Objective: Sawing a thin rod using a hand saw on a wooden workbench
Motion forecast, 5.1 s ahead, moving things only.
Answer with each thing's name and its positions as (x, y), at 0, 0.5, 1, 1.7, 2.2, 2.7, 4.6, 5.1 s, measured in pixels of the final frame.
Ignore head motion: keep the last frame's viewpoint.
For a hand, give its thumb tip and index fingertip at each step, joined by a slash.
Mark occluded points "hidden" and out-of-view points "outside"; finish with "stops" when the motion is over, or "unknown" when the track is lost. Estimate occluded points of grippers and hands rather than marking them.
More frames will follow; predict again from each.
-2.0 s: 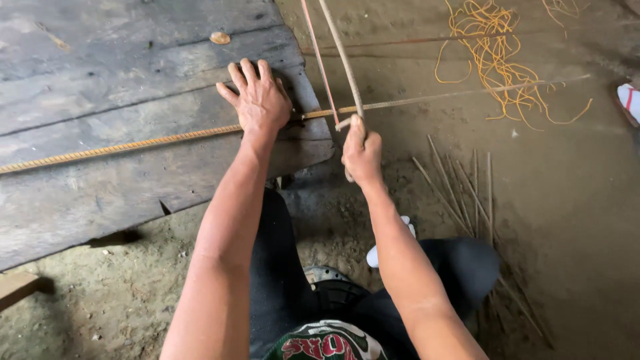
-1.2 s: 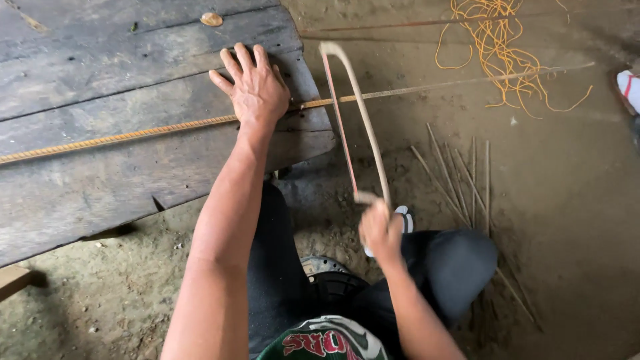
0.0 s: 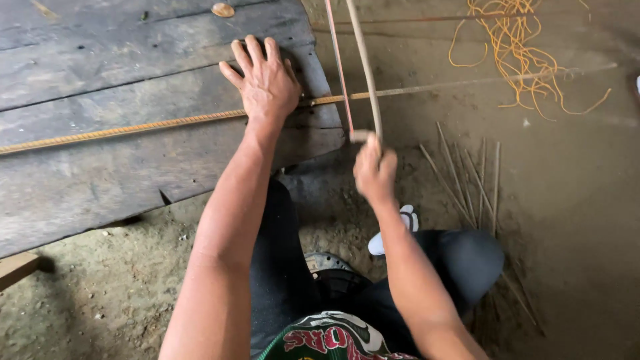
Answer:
hacksaw with bent rebar frame: (356, 74) (357, 59) (362, 113) (360, 54) (364, 148) (359, 99) (373, 62) (378, 65)
left hand: (286, 66)/(268, 45) (285, 66)/(268, 44) (289, 68)/(268, 43) (290, 66)/(270, 47) (290, 66)/(272, 50) (287, 68)/(271, 48) (197, 319)/(179, 298) (311, 247)/(293, 210)
right hand: (381, 154)/(381, 155) (370, 127)/(356, 124) (386, 191)/(366, 188) (383, 125)/(360, 155) (384, 234)/(376, 248) (384, 173)/(360, 174) (393, 114)/(370, 134) (397, 117)/(382, 157)

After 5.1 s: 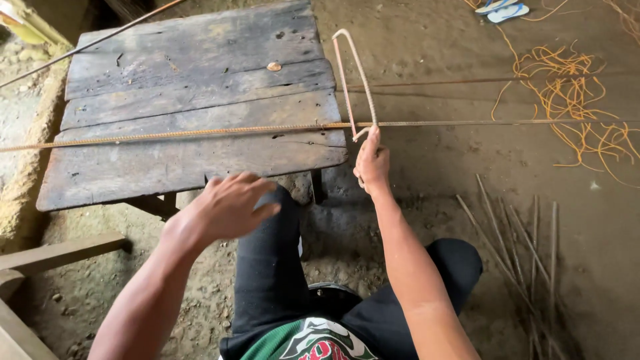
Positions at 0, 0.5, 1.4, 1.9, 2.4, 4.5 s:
hacksaw with bent rebar frame: (357, 90) (354, 90) (364, 152) (346, 94) (361, 126) (356, 114)
left hand: (279, 207)/(277, 185) (300, 94)/(296, 87) (298, 105)/(295, 91) (297, 102)/(296, 88) (298, 100)/(297, 89) (295, 102)/(292, 87)
right hand: (375, 130)/(365, 163) (373, 136)/(362, 158) (389, 216)/(379, 240) (367, 130)/(361, 160) (381, 183)/(370, 206) (380, 176)/(368, 202)

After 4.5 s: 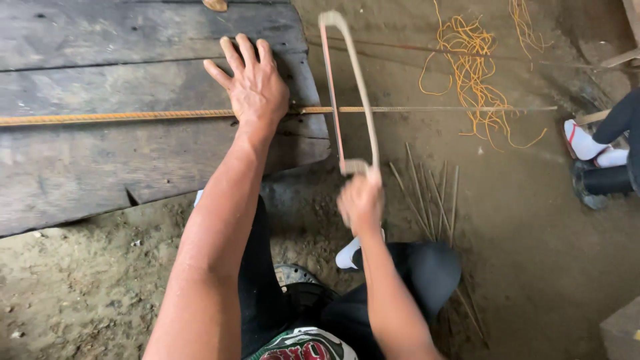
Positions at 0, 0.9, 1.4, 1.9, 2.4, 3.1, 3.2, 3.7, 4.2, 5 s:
hacksaw with bent rebar frame: (350, 100) (342, 75) (344, 66) (355, 129) (360, 175) (359, 168) (350, 111) (361, 173) (353, 142) (365, 178)
right hand: (377, 180)/(362, 207) (367, 149)/(354, 179) (375, 141)/(357, 172) (384, 207)/(369, 232) (387, 258)/(373, 280) (386, 241)/(372, 268) (380, 193)/(363, 221) (389, 256)/(368, 265) (375, 226)/(360, 248) (378, 254)/(368, 263)

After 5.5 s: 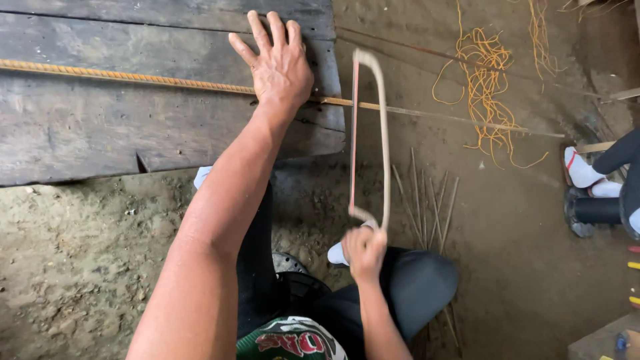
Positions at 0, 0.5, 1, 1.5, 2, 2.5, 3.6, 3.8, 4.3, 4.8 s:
hacksaw with bent rebar frame: (370, 142) (379, 71) (380, 73) (369, 145) (367, 161) (371, 114) (372, 60) (373, 140) (369, 84) (367, 54)
right hand: (379, 228)/(360, 246) (383, 162)/(358, 181) (381, 157)/(356, 173) (377, 226)/(360, 247) (374, 243)/(359, 262) (376, 206)/(359, 226) (394, 127)/(375, 158) (394, 223)/(371, 246) (394, 156)/(376, 191) (399, 110)/(382, 146)

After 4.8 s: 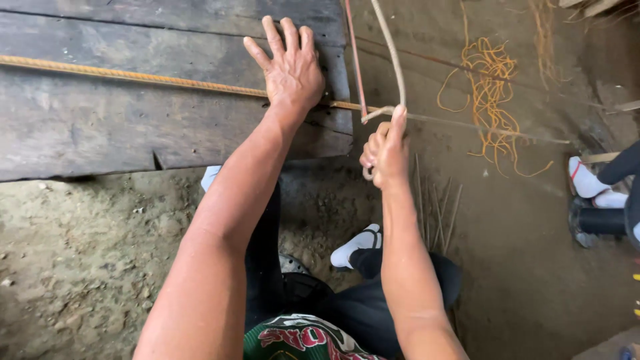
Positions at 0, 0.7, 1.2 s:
hacksaw with bent rebar frame: (376, 60) (380, 91) (383, 68)
right hand: (406, 114)/(389, 150) (401, 168)/(381, 196) (403, 133)/(382, 164)

